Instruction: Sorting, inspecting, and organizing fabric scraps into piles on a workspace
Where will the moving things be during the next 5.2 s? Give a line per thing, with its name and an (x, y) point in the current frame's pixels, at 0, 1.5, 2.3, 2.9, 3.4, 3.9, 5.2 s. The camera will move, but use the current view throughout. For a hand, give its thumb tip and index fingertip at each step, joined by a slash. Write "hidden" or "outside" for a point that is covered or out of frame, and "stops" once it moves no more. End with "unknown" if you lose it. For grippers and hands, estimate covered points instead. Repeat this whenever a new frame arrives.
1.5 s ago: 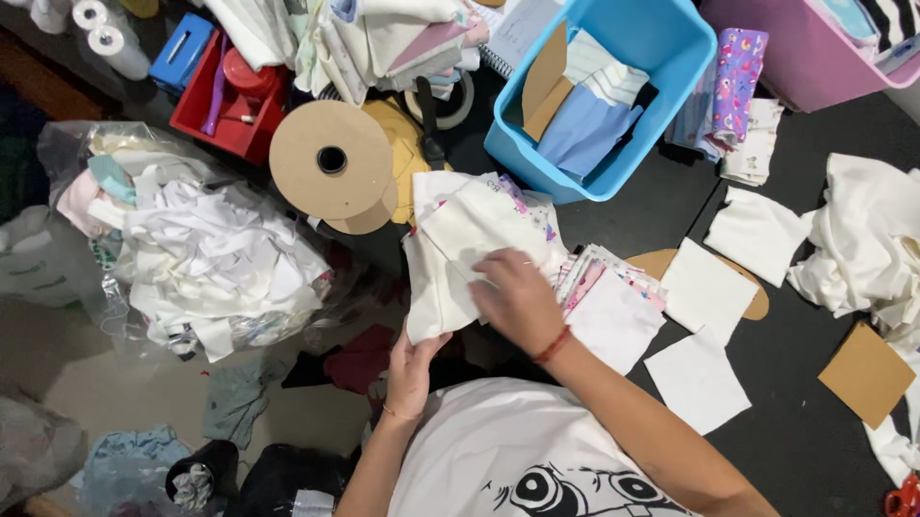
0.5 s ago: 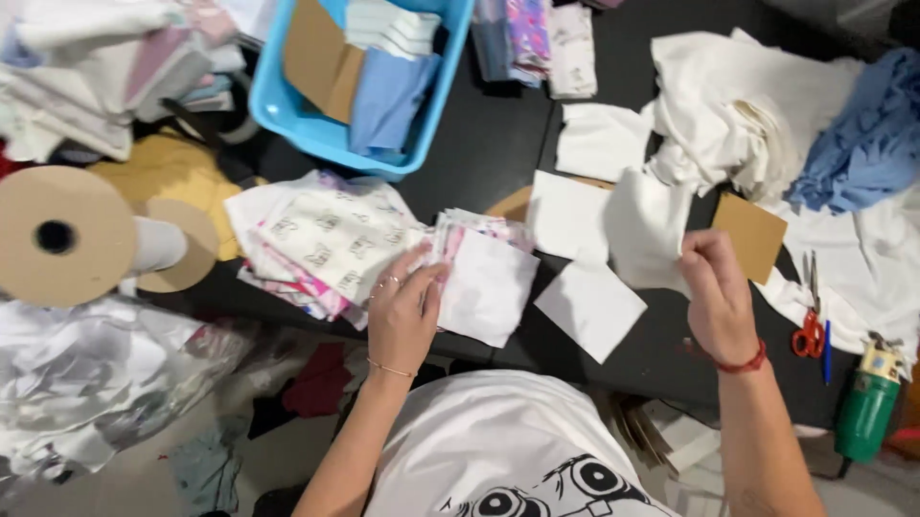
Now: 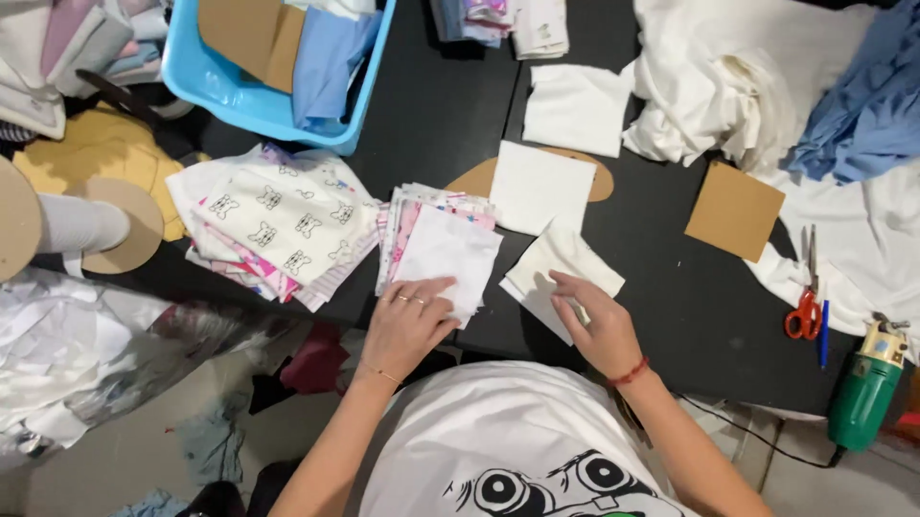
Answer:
thin white fabric square: hidden hidden (458, 308) (475, 276) (627, 288) (643, 285) (643, 277)
long white fabric piece: (448, 258) (449, 258) (411, 256) (373, 246) (415, 258) stops
left hand: (463, 316)/(451, 307) (468, 283)/(465, 285) (301, 253)/(302, 253) (442, 257)/(421, 253) (605, 274)/(636, 256) (606, 259)/(587, 223) (612, 243)/(607, 235)
right hand: (552, 297)/(551, 290) (479, 277)/(492, 256) (498, 268)/(485, 254) (492, 292)/(501, 261) (628, 292)/(621, 264) (670, 279)/(656, 279) (695, 284)/(682, 279)

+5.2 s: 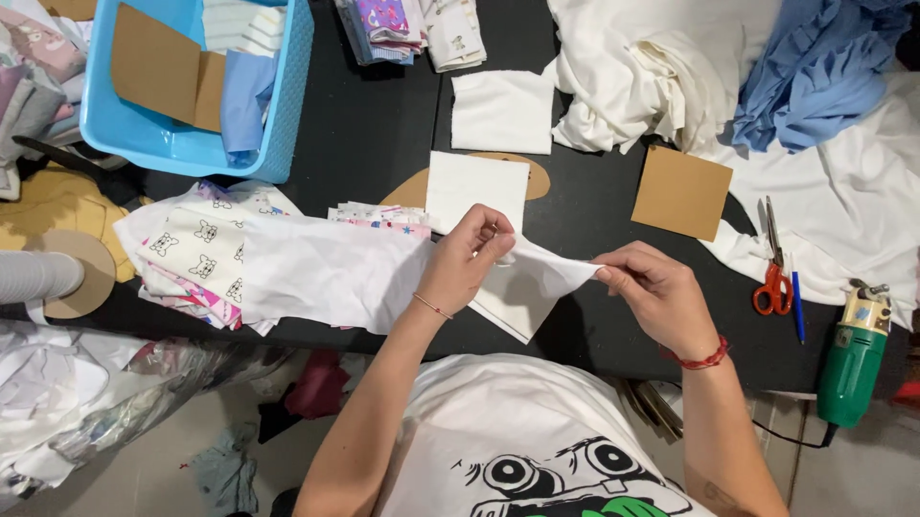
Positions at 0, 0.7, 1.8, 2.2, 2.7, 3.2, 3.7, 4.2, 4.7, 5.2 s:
plain white fabric square: hidden hidden hidden hidden hidden (545, 295) (520, 281) (448, 8) (444, 15) (444, 15)
thin white fabric square: (546, 267) (560, 245) (564, 232) (539, 268) (517, 272) hidden hidden hidden hidden hidden
long white fabric piece: (338, 273) (338, 273) (338, 273) (338, 273) (338, 273) (338, 273) (338, 273) (338, 273) (331, 276) (371, 257)
left hand: (511, 237)/(509, 229) (530, 235)/(533, 220) (524, 225)/(531, 207) (489, 278)/(494, 278) (492, 288)/(464, 266) (529, 293)/(527, 291) (516, 290)/(501, 263) (354, 331)/(357, 311) (261, 296)/(217, 281) (383, 316)/(361, 290)
right hand: (599, 268)/(590, 265) (605, 251)/(611, 232) (614, 237)/(622, 222) (549, 323)/(549, 312) (511, 324)/(518, 271) (547, 301)/(567, 274) (527, 288)/(519, 271) (452, 25)/outside (407, 236)/(406, 226) (397, 261)/(404, 255)

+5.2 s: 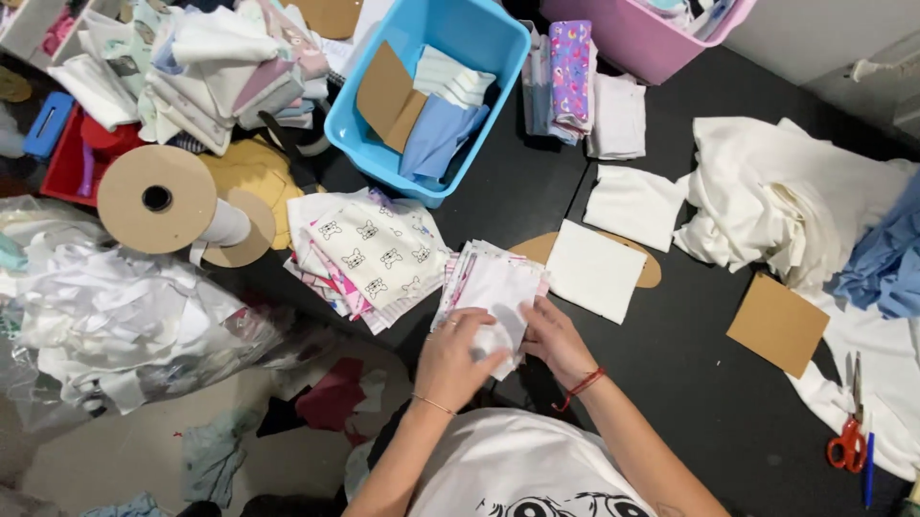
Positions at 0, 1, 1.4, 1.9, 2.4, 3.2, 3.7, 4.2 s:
bunch of pink and white printed fabric squares: (467, 273) (492, 306) (529, 309) (547, 309) (502, 306) (486, 298) stops
left hand: (504, 351)/(495, 322) (471, 336)/(465, 329) (469, 331)/(459, 322) (489, 340)/(485, 319) (457, 322)/(440, 317) (444, 324)/(438, 316) stops
right hand: (523, 306)/(520, 301) (503, 307)/(505, 313) (556, 296)/(555, 298) (547, 302)/(559, 300) (523, 303)/(525, 302) (480, 301)/(484, 313) stops

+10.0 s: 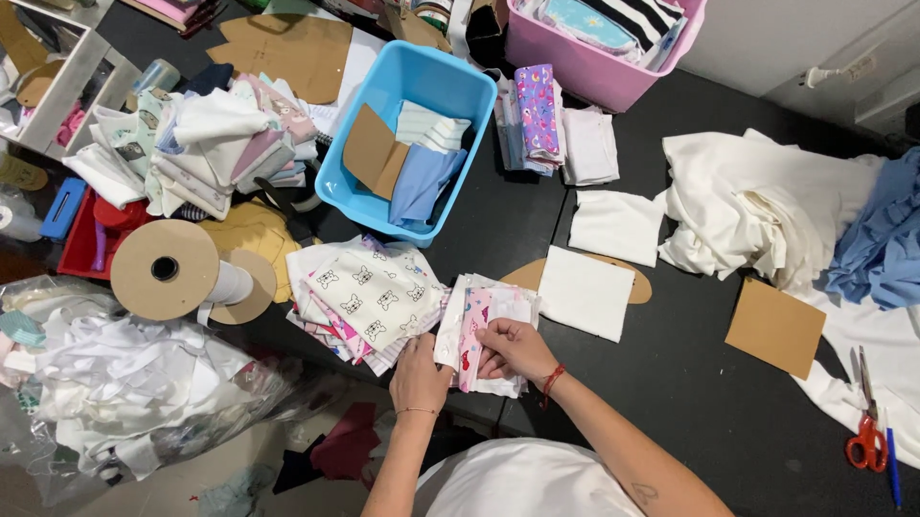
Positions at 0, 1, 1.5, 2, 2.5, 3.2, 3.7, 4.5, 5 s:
bunch of pink and white printed fabric squares: (479, 327) (480, 327) (491, 327) (493, 329) (499, 326) (493, 337) (427, 329) stops
cream dog-print fabric square: (369, 293) (369, 293) (369, 293) (369, 293) (369, 293) (369, 293) (373, 293) (477, 343) (472, 333)
left hand: (441, 363)/(434, 350) (453, 361)/(448, 354) (476, 368)/(481, 361) (475, 354)/(461, 333) (486, 364)/(486, 335) (400, 331)/(404, 295) (376, 344)/(381, 330) (423, 323)/(419, 307) (392, 324)/(386, 304)
right hand: (476, 333)/(482, 345) (481, 323)/(482, 343) (484, 334)/(494, 343) (486, 332)/(494, 343) (488, 324)/(502, 346) (497, 328)/(502, 346) (469, 325)/(467, 331) (503, 313)/(508, 309) (496, 292)/(500, 273)

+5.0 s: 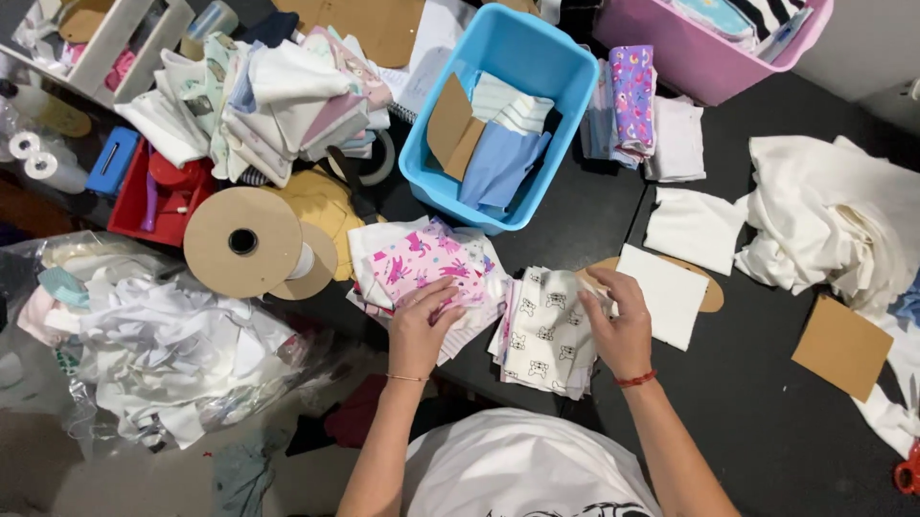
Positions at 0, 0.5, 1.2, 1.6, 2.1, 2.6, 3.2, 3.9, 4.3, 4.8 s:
cream dog-print fabric square: (553, 330) (570, 310) hidden hidden hidden hidden hidden hidden hidden hidden
pink unicorn-print fabric square: (425, 269) (457, 290) (556, 329) stops
white fabric square with teal and pink print: (374, 247) (374, 247) (388, 253) (503, 325) (572, 298) (563, 344) (555, 321) (557, 320) (657, 304) hidden
red fabric square: hidden (427, 284) (427, 284) (427, 284) (427, 284) (427, 284) (427, 284) (427, 284) (427, 284) (415, 261)
left hand: (465, 313)/(460, 291) (481, 330)/(485, 328) (409, 282)/(398, 277) (464, 322)/(441, 331) (506, 299)/(540, 288) (533, 379)/(536, 362) (510, 314)/(509, 285) (522, 341)/(530, 331) (461, 331)/(458, 295) (438, 300)/(439, 276)
right hand: (582, 289)/(589, 269) (542, 297)/(486, 317) (576, 339)/(604, 303) (517, 389)/(546, 271) (610, 307)/(618, 289) (592, 368)/(587, 358) (592, 327)/(594, 294) (524, 353)/(521, 321) (675, 300)/(676, 294) (555, 306)/(564, 288)

